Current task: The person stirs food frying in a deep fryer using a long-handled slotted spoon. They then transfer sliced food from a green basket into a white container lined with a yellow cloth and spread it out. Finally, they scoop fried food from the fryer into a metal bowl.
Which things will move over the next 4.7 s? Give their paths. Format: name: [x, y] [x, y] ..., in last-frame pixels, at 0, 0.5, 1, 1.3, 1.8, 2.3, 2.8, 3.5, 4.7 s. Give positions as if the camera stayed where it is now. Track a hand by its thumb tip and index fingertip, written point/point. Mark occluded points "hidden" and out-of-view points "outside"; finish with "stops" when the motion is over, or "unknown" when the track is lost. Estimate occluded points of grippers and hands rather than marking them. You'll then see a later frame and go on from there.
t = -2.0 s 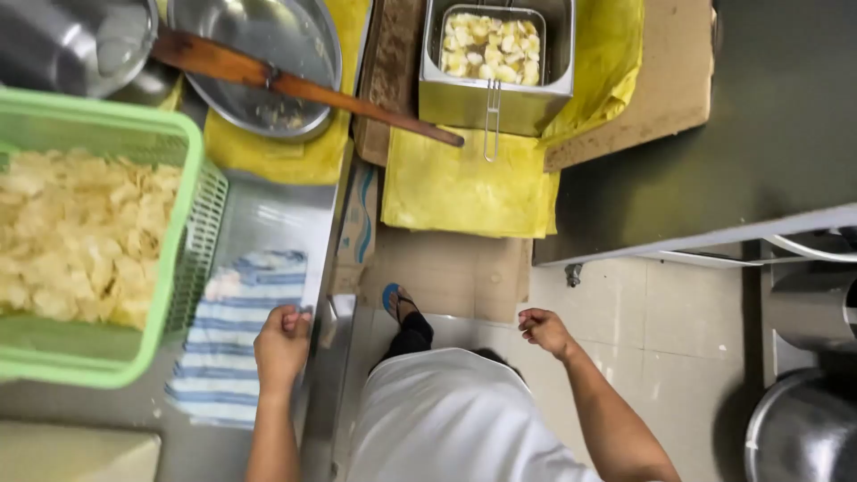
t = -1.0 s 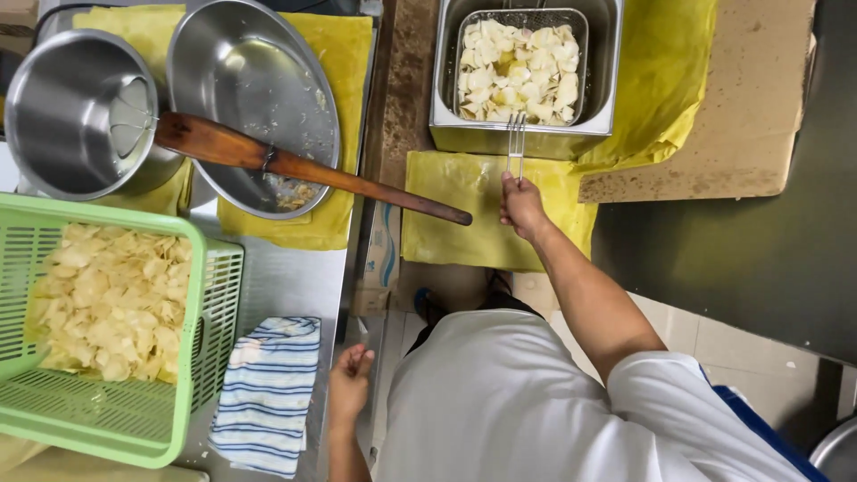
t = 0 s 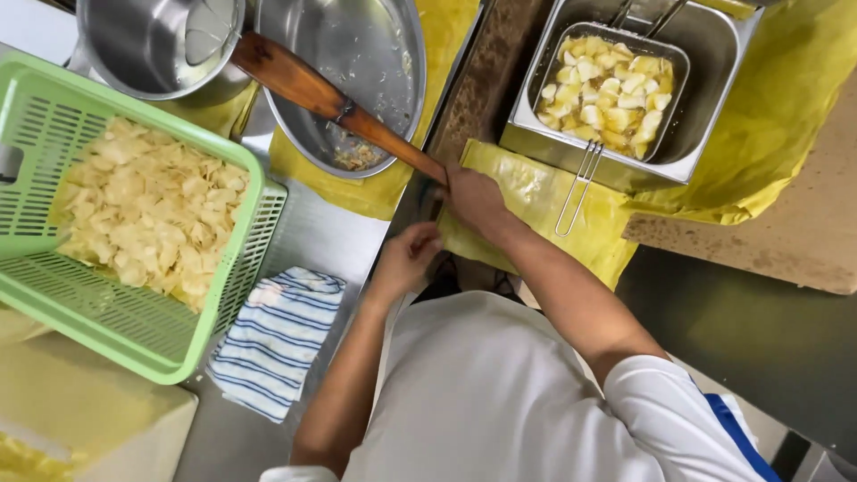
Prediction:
long wooden-handled slotted spoon: [343, 110] [471, 134] [693, 223] [702, 229] [719, 245] [724, 229] [692, 196] [711, 194] [691, 213]
left hand: [442, 242]/[439, 226] [501, 199]/[506, 164] [564, 229]/[556, 209] [567, 237]/[565, 209] [546, 263]/[574, 226] [546, 258]/[562, 217] [553, 239]/[563, 222] [547, 222]/[569, 196] [542, 227]/[566, 196]
right hand: [441, 200]/[451, 165] [508, 257]/[513, 240] [697, 343]/[717, 321] [720, 340]/[732, 312] [773, 383]/[789, 344] [758, 358]/[777, 321] [716, 307]/[734, 265] [718, 309]/[738, 266] [709, 325]/[730, 286]

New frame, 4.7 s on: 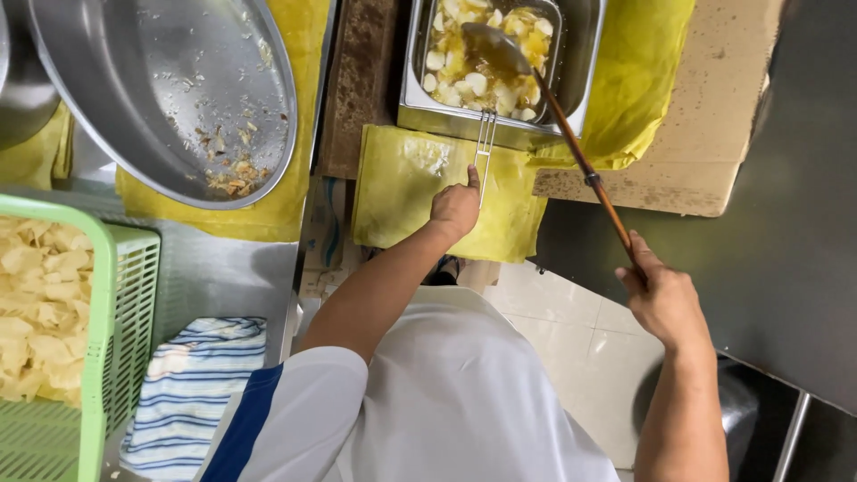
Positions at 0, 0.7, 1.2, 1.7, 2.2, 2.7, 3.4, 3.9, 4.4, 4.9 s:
long wooden-handled slotted spoon: [592, 179] [605, 179] [609, 181] [603, 188] [603, 197] [605, 194] [608, 181] [602, 164] [597, 170] [617, 167]
right hand: [623, 275]/[633, 233] [633, 272]/[643, 235] [633, 278]/[647, 241] [636, 279]/[646, 243] [639, 299]/[649, 260] [636, 294]/[649, 255] [631, 276]/[641, 244] [621, 256]/[633, 224] [616, 258]/[630, 228] [644, 265]/[656, 227]

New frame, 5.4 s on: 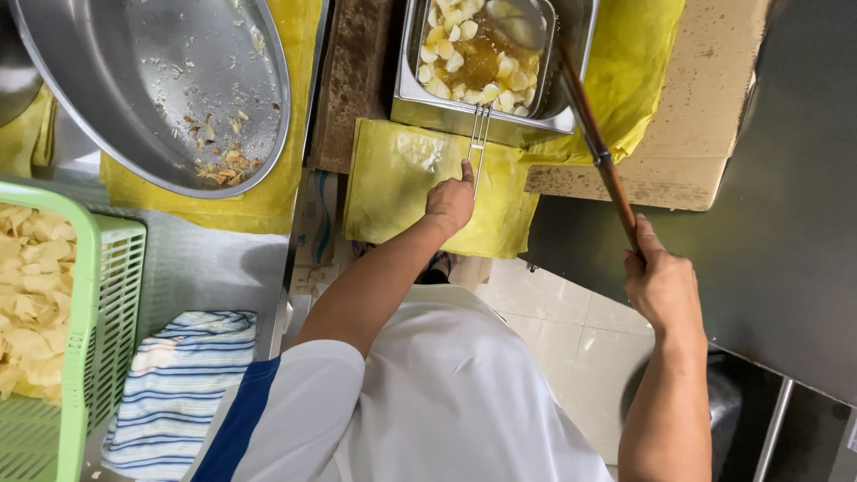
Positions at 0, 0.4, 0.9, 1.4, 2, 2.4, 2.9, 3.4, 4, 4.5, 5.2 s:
long wooden-handled slotted spoon: [603, 158] [608, 156] [613, 150] [599, 158] [610, 184] [602, 188] [610, 212] [610, 204] [621, 174] [617, 161] [592, 159]
right hand: [631, 255]/[640, 217] [634, 248]/[644, 211] [636, 247]/[647, 207] [640, 250]/[642, 208] [647, 288]/[657, 244] [634, 289]/[644, 247] [661, 314]/[667, 270] [669, 308]/[670, 263] [657, 274]/[665, 234] [648, 261]/[660, 221] [623, 254]/[630, 220]

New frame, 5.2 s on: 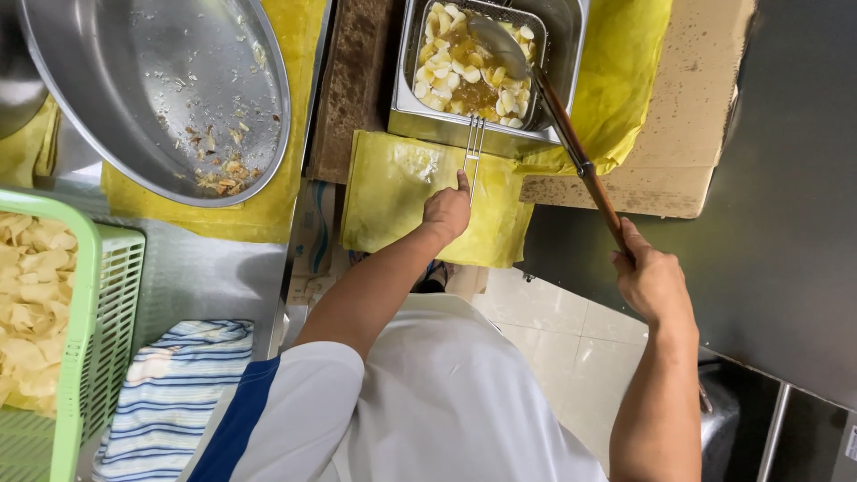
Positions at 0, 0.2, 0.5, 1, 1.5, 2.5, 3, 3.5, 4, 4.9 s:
long wooden-handled slotted spoon: [585, 169] [581, 169] [590, 171] [589, 174] [578, 173] [606, 184] [622, 189] [592, 195] [576, 201] [590, 181]
right hand: [617, 260]/[623, 227] [614, 258]/[620, 225] [623, 258]/[633, 223] [625, 267]/[633, 230] [615, 267]/[618, 232] [654, 284]/[649, 240] [664, 292]/[664, 250] [621, 290]/[634, 253] [599, 292]/[609, 262] [609, 278]/[622, 245]

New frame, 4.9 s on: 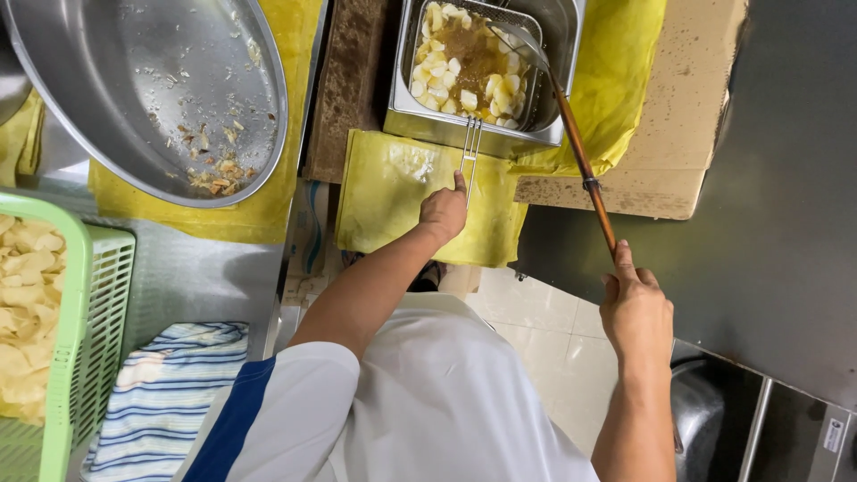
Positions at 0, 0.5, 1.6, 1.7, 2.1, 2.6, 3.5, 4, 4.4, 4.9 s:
long wooden-handled slotted spoon: [591, 183] [586, 189] [584, 175] [575, 179] [578, 172] [586, 164] [555, 150] [581, 167] [577, 189] [582, 211]
right hand: [609, 280]/[622, 247] [613, 284]/[620, 251] [608, 267]/[615, 234] [601, 270]/[608, 236] [602, 264]/[609, 230] [606, 259]/[614, 224] [582, 241]/[584, 204] [609, 265]/[612, 228] [620, 287]/[623, 244] [647, 305]/[645, 265]

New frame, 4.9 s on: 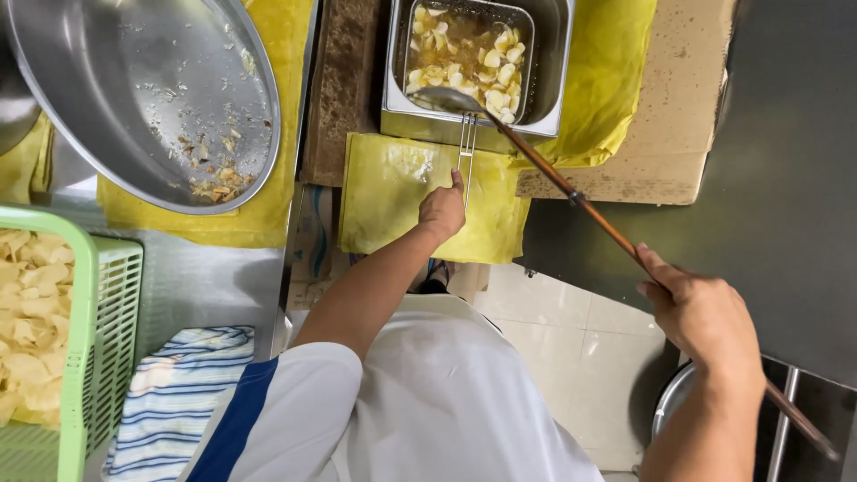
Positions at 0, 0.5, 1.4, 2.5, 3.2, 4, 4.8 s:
long wooden-handled slotted spoon: [576, 198] [583, 196] [610, 192] [572, 196] [548, 167] [547, 167] [576, 174]
left hand: [448, 211]/[456, 169] [447, 212]/[456, 168] [446, 213]/[453, 169] [456, 211]/[455, 175] [373, 261]/[366, 252] [347, 265]/[340, 254] [338, 297]/[330, 293]
right hand: [647, 290]/[643, 250] [652, 295]/[655, 251] [674, 289]/[675, 245] [599, 290]/[608, 257] [557, 256]/[570, 229] [544, 260]/[564, 238] [583, 258]/[597, 235]

